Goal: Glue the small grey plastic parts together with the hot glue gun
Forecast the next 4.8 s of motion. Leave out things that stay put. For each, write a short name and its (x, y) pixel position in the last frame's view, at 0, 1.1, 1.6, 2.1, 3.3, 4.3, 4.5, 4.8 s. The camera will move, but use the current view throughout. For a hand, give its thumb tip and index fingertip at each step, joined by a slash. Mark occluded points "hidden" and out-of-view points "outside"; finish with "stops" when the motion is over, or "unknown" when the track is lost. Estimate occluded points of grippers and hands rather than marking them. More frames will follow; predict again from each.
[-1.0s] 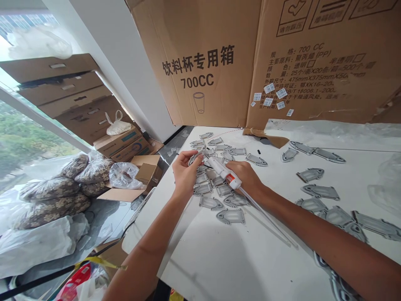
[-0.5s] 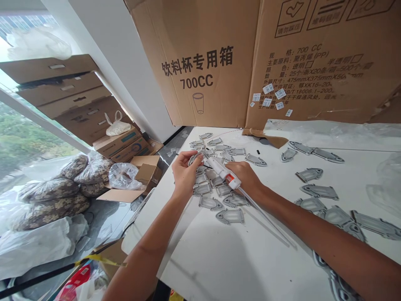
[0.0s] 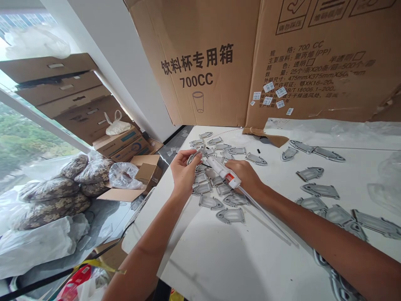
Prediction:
white hot glue gun: (224, 171) (222, 172) (227, 169) (240, 154) (294, 102) (279, 116) (275, 118) (255, 131)
grey fish-shaped plastic part: (194, 157) (192, 158) (191, 157) (196, 158) (265, 182) (253, 186) (250, 186) (250, 186)
grey fish-shaped plastic part: (311, 203) (311, 203) (311, 203) (311, 203) (311, 203) (277, 194) (223, 158) (203, 159)
left hand: (203, 154)/(197, 153) (202, 154)/(197, 153) (201, 154)/(194, 153) (208, 156)/(202, 154) (273, 186)/(278, 187) (292, 196)/(272, 191) (232, 159)/(223, 162) (208, 155)/(205, 156)
right hand: (227, 178)/(232, 178) (226, 177)/(223, 173) (227, 173)/(227, 171) (232, 155)/(237, 162) (267, 106)/(263, 112) (256, 118)/(257, 125) (254, 120)/(254, 129) (239, 134)/(241, 142)

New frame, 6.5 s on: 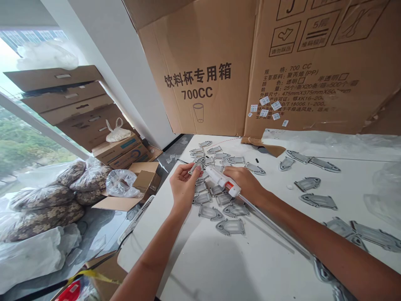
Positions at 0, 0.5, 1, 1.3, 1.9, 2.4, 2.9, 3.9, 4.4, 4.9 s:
right hand: (226, 185)/(231, 186) (228, 185)/(233, 187) (228, 185)/(234, 187) (228, 186)/(233, 186) (230, 185)/(229, 183) (230, 185)/(226, 183) (224, 183)/(224, 182) (226, 180)/(222, 176) (224, 183)/(223, 182) (226, 184)/(226, 184)

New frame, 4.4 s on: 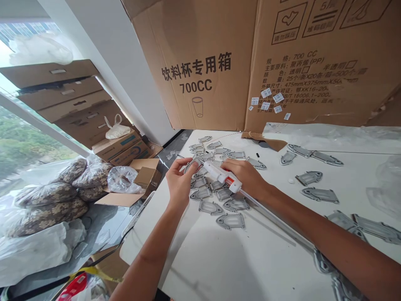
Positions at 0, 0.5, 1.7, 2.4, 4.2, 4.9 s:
white hot glue gun: (223, 176) (223, 176) (223, 177) (223, 176) hidden (263, 132)
grey fish-shaped plastic part: (192, 164) (192, 164) (192, 165) (191, 165) (204, 170) (224, 185)
left hand: (198, 162)/(193, 161) (200, 162)/(193, 161) (200, 163)/(193, 162) (199, 163)/(193, 162) (214, 168)/(207, 166) (231, 184)/(234, 181)

